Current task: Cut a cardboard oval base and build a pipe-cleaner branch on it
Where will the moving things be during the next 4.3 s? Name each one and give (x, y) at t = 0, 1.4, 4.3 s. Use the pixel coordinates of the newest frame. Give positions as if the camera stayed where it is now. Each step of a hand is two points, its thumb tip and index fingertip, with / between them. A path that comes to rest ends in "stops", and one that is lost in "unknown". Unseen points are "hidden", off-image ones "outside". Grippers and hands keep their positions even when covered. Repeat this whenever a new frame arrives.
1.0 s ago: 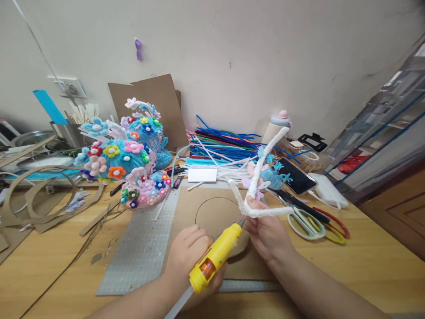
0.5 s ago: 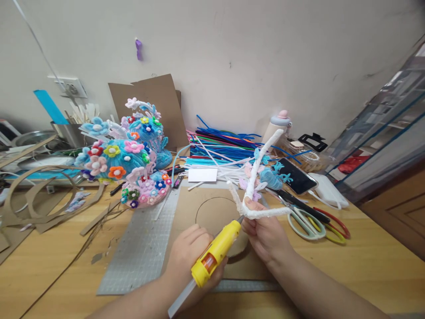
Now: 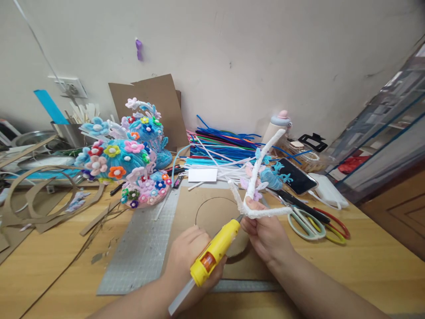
yellow hot glue gun: (215, 251) (211, 253) (63, 248)
white pipe-cleaner branch with flowers: (256, 173) (257, 170) (284, 141)
left hand: (220, 250)/(214, 260) (219, 256)/(222, 251) unknown
right hand: (248, 197)/(249, 212) (243, 200)/(237, 208) (230, 190)/(227, 189)

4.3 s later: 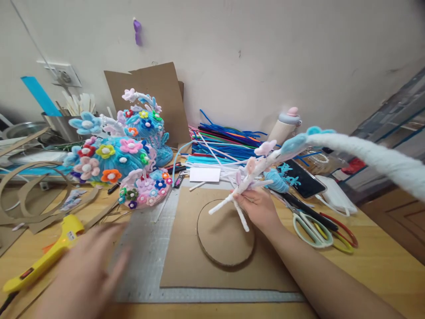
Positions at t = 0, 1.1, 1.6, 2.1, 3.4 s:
white pipe-cleaner branch with flowers: (299, 144) (310, 142) (280, 166) (270, 174) (265, 171)
cardboard oval base: (226, 234) (231, 242) stops
right hand: (235, 194)/(231, 192) (242, 195)/(237, 193) (229, 203)/(224, 202) (224, 203)/(218, 201) (224, 202)/(217, 201)

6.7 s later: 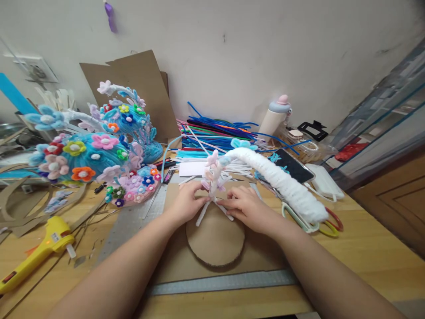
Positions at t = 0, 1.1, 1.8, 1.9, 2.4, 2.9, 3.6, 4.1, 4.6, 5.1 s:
white pipe-cleaner branch with flowers: (234, 155) (234, 158) (236, 156) (233, 156) (234, 156) (237, 153) (237, 148) (235, 153) (235, 146) (235, 144)
left hand: (209, 197)/(210, 190) (201, 212)/(210, 207) (199, 210)/(209, 204) (200, 213)/(209, 205) (202, 214)/(211, 202) (202, 214)/(211, 203) (203, 213)/(210, 203) (206, 201)/(208, 196) (213, 197)/(212, 195) (212, 196)/(211, 195)

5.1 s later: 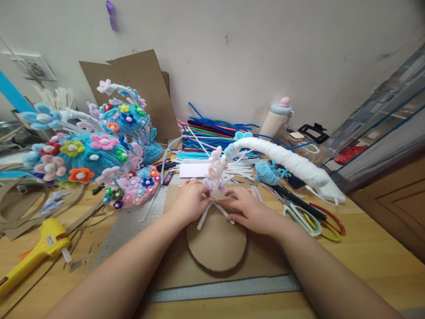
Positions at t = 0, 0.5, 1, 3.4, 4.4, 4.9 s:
white pipe-cleaner branch with flowers: (237, 145) (237, 152) (236, 158) (231, 160) (235, 166) (237, 164)
left hand: (213, 199)/(212, 198) (212, 199)/(214, 198) (212, 199)/(214, 198) (174, 208)/(177, 195) (202, 210)/(212, 203) (202, 210)/(211, 203)
right hand: (228, 216)/(216, 204) (214, 233)/(203, 222) (213, 229)/(203, 223) (228, 203)/(226, 200) (227, 210)/(214, 202) unknown

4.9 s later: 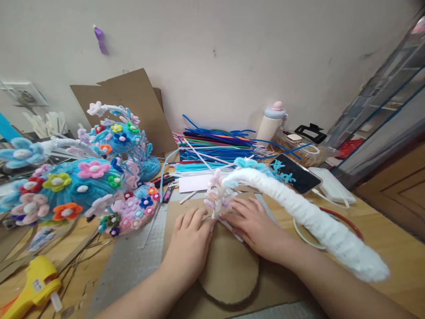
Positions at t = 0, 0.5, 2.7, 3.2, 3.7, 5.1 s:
white pipe-cleaner branch with flowers: (239, 175) (240, 173) (243, 181) (241, 175) (242, 173) (239, 157)
left hand: (208, 229)/(216, 220) (209, 230)/(217, 219) (207, 240)/(214, 234) (207, 231)/(218, 226) (205, 229)/(216, 225) (211, 229)/(213, 234)

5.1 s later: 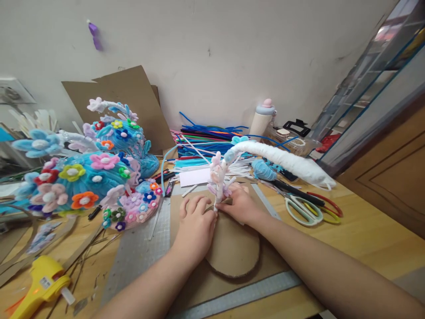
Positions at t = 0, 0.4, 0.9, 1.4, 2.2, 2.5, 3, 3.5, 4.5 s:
white pipe-cleaner branch with flowers: (236, 149) (236, 139) (236, 141) (238, 160) (231, 159) (234, 157) (233, 156) (218, 145) (209, 151)
cardboard oval base: (231, 241) (231, 241) (231, 241) (231, 241) (231, 241) (231, 241) (231, 241) (224, 231) (223, 219)
left hand: (215, 215)/(217, 220) (215, 215)/(217, 219) (215, 215)/(216, 220) (206, 214)/(214, 208) (210, 223)/(221, 212) (211, 222)/(220, 212) (202, 225)/(206, 203) (212, 265)/(200, 200) (193, 242)/(191, 225)
right hand: (217, 204)/(221, 203) (217, 203)/(220, 202) (216, 204)/(221, 204) (237, 203)/(227, 201) (238, 217)/(223, 209) (239, 218)/(223, 210) (248, 225)/(231, 198) (254, 248)/(229, 192) (245, 187)/(240, 186)

